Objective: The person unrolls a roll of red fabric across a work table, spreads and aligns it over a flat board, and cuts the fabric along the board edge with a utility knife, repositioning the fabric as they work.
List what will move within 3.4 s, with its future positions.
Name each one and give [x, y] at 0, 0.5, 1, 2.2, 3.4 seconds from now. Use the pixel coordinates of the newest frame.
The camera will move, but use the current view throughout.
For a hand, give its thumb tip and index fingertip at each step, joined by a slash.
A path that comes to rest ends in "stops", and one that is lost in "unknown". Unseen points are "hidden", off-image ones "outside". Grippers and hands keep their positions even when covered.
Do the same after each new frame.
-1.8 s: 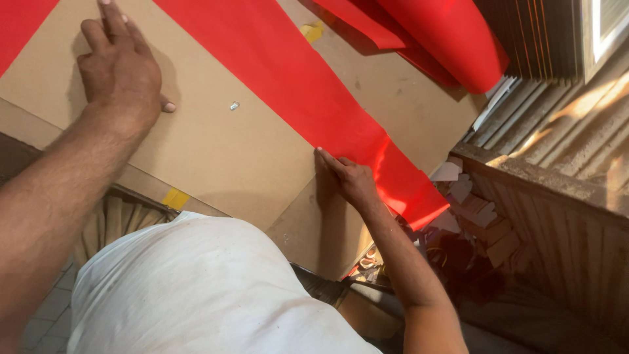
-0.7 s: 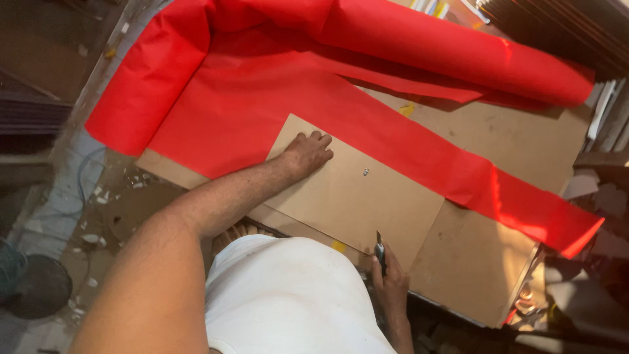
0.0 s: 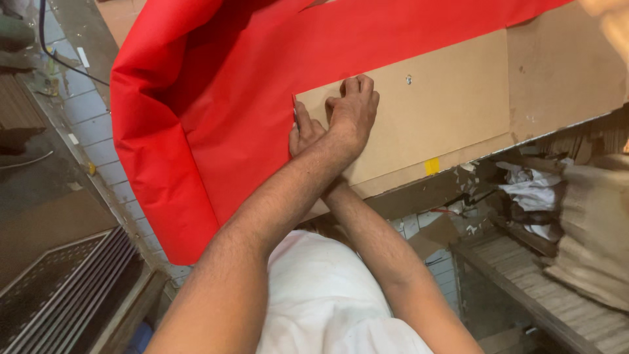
rectangular brown board with metal hanger: [408, 110] [408, 110] [408, 110] [416, 114] outside
utility knife with red end: [296, 118] [297, 121] hidden [547, 48] [547, 48]
left hand: [346, 121]/[359, 90] [334, 117]/[357, 89] [349, 114]/[361, 90] [320, 164]/[310, 143] outside
right hand: [296, 129]/[303, 102] [291, 125]/[300, 102] [311, 183]/[316, 166] [480, 107]/[515, 87] outside

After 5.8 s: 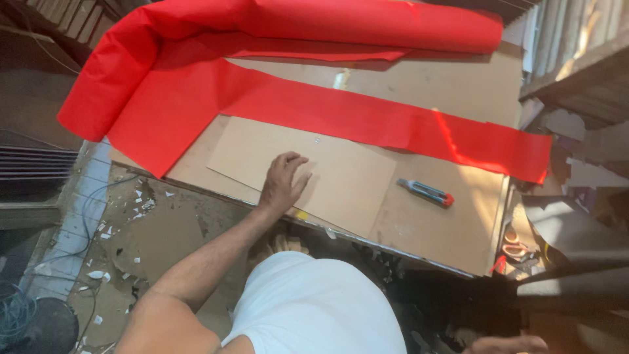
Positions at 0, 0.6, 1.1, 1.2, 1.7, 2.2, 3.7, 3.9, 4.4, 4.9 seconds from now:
roll of red fabric: [231, 34] [231, 34] [233, 25] [234, 20] [242, 42] [236, 37] [250, 61] [265, 82] [270, 72] [286, 54]
rectangular brown board with metal hanger: [305, 172] [284, 158] stops
left hand: [307, 175]/[303, 159] [140, 193]/[133, 183] [100, 91]/[87, 74] [98, 67]/[77, 41] [128, 71]/[115, 49] [80, 29]/[95, 27] [133, 26]/[157, 30] [185, 34]/[191, 30] [207, 34]/[206, 16] [217, 14]/outside
right hand: [509, 305]/[562, 318] [386, 159]/[348, 89] [297, 137]/[287, 60] [258, 123]/[265, 72] [201, 110]/[223, 124] [211, 111]/[213, 119] [233, 205]/[227, 210] [253, 206]/[247, 207] [279, 194]/[282, 199] [309, 155]/[308, 169]

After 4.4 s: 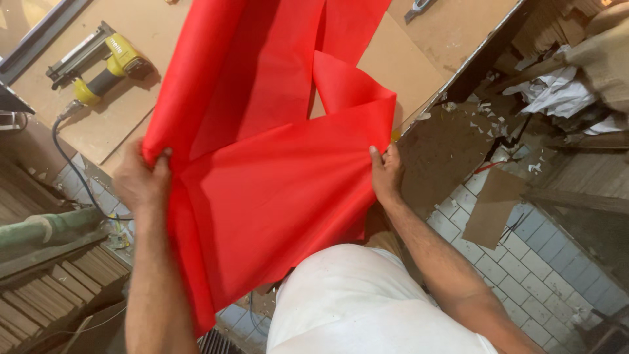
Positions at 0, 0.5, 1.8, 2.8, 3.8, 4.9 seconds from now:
roll of red fabric: [226, 103] [208, 72] [174, 21] [158, 56] [142, 141] [215, 76]
rectangular brown board with metal hanger: [398, 74] [398, 74] [398, 74] [371, 88] [320, 125] [326, 174]
left hand: [169, 148]/[148, 139] [146, 128]/[124, 124] [172, 51]/[144, 22] [310, 180]/[283, 157] [187, 204]/[212, 175] [252, 220]/[243, 213]
right hand: [369, 143]/[374, 144] [336, 99]/[350, 106] [313, 103]/[322, 105] [400, 73]/[426, 59] [465, 141]/[456, 138] [376, 51]/[382, 55]

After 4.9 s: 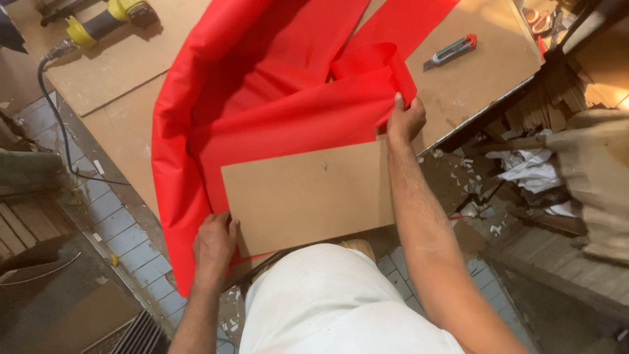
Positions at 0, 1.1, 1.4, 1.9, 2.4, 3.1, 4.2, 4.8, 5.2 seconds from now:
roll of red fabric: [241, 69] [205, 24] [206, 43] [203, 65] [206, 77] [201, 98] [201, 68] [201, 84] [199, 76]
rectangular brown board with metal hanger: [324, 195] [363, 72] [363, 72] [363, 72] [363, 72] [409, 128] [336, 116] stops
left hand: [234, 218]/[226, 209] outside outside [225, 169]/[175, 137] [194, 172]/[154, 139] [210, 171]/[166, 146] [212, 170]/[163, 146] [167, 161]/[148, 158] [163, 162]/[150, 153]
right hand: [397, 90]/[402, 96] [389, 86]/[401, 89] [388, 72]/[397, 68] [409, 69]/[413, 63] [412, 63]/[418, 58] [459, 136]/[473, 137] [366, 90]/[382, 93] [411, 68]/[419, 71] [400, 68]/[410, 67]

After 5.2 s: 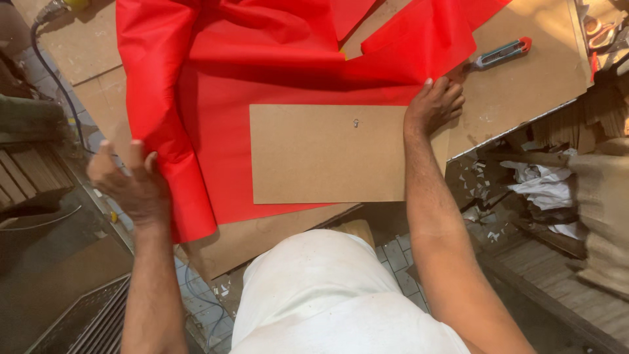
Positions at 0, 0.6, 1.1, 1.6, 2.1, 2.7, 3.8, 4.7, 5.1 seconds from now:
roll of red fabric: [201, 59] [219, 56] [230, 42] [230, 42] [230, 42] [245, 32] [216, 63] [276, 69] [276, 69]
rectangular brown board with metal hanger: [349, 154] [349, 154] [400, 178] [464, 194] [470, 196] [416, 167] [382, 175] [401, 156] [470, 157]
left hand: [156, 150]/[141, 142] [292, 214]/[261, 165] [275, 208]/[234, 177] [266, 194]/[240, 180] [258, 191]/[233, 177] [277, 197]/[241, 171] [236, 188]/[233, 169] [273, 222]/[248, 203] [273, 222]/[249, 204]
right hand: [430, 73]/[442, 74] [429, 72]/[439, 70] [444, 87]/[453, 82] [438, 174]/[446, 175] [420, 166]/[415, 162] [426, 148]/[434, 156] [417, 140]/[430, 143] [455, 144]/[456, 146] [430, 169]/[437, 154]

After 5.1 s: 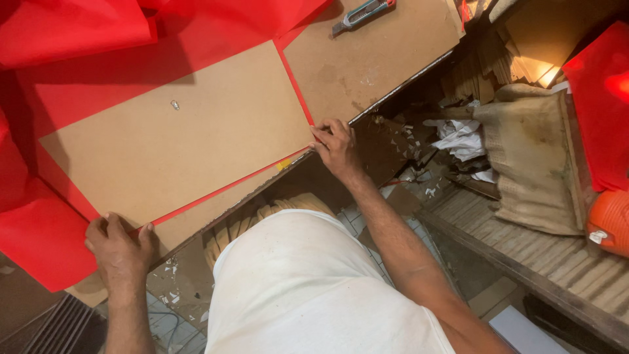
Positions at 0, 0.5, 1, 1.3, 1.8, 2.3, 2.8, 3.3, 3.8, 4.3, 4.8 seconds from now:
left hand: [151, 228]/[113, 214] [150, 228]/[114, 217] [150, 228]/[112, 215] [150, 229]/[114, 218] [150, 232]/[116, 221] [145, 236]/[117, 220] [134, 238]/[108, 220] [127, 236]/[105, 217] [134, 236]/[110, 218] stops
right hand: [310, 143]/[312, 126] [286, 0]/[298, 11] unknown

